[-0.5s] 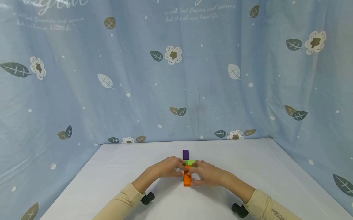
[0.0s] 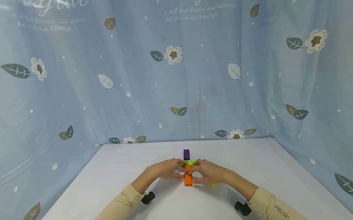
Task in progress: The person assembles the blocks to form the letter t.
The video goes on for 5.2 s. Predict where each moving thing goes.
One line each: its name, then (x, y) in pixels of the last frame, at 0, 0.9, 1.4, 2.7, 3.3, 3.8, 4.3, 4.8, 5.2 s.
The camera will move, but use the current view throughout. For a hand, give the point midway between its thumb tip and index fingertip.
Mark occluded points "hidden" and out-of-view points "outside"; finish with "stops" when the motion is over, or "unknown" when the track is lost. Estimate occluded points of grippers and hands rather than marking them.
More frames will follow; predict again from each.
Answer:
right hand: (189, 181) (189, 173) (190, 162) (186, 155) stops

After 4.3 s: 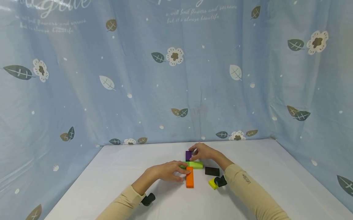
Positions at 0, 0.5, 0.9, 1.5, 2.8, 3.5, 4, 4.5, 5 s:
right hand: (188, 157) (189, 157) (189, 157) (190, 158) (190, 158) (190, 158) (190, 157) (195, 157) (204, 166)

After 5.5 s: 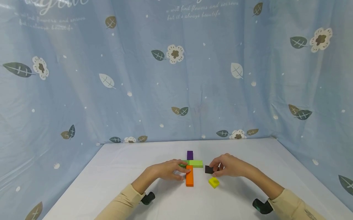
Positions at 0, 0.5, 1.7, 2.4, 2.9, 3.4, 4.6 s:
right hand: (211, 174) (214, 182) (212, 182) (212, 183) (212, 183) (212, 183) (207, 184)

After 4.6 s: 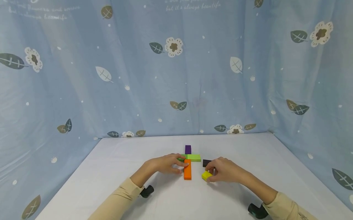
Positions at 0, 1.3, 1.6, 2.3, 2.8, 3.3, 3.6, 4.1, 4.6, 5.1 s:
small yellow block: (207, 176) (195, 183) (194, 184) (194, 185) (193, 186) (191, 185) stops
right hand: (205, 179) (194, 186) (192, 187) (192, 188) (192, 188) stops

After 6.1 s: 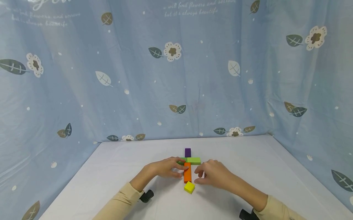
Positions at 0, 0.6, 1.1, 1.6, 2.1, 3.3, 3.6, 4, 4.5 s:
right hand: (194, 180) (201, 174) (205, 169) (209, 167) (211, 168) (214, 170) stops

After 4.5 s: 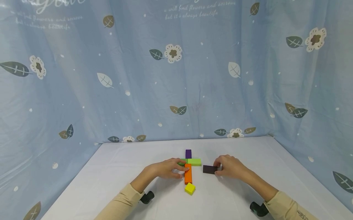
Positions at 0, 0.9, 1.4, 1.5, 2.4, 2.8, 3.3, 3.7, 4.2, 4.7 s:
dark brown block: (210, 169) (209, 171) (209, 173) (209, 173) (206, 181) (205, 183) (203, 185) (203, 185) (203, 186) hidden
right hand: (215, 173) (214, 174) (214, 175) (214, 176) (210, 183) (209, 185) (208, 187) stops

